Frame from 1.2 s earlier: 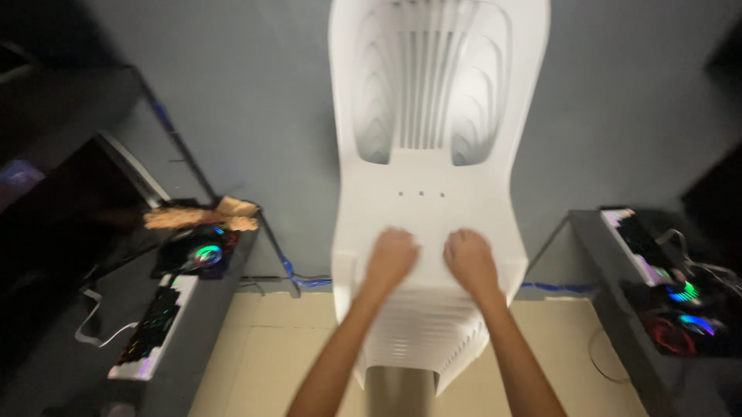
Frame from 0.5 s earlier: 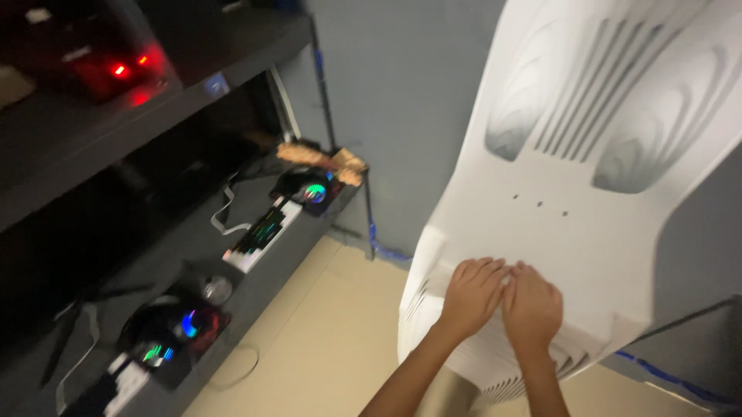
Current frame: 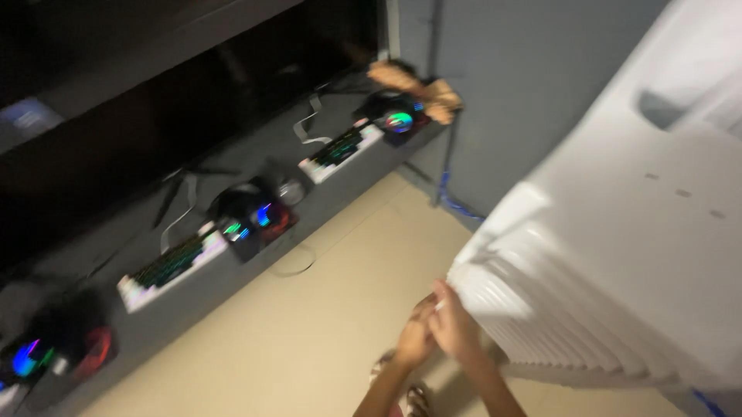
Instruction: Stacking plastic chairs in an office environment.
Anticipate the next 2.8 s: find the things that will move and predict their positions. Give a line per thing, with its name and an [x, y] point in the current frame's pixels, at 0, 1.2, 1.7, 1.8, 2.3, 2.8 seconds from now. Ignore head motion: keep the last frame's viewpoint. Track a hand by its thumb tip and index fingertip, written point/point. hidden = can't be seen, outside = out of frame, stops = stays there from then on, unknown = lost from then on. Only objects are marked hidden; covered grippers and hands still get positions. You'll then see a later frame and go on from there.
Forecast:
left hand: [438, 329]/[437, 300] outside unknown
right hand: [435, 314]/[440, 285] outside outside outside outside outside

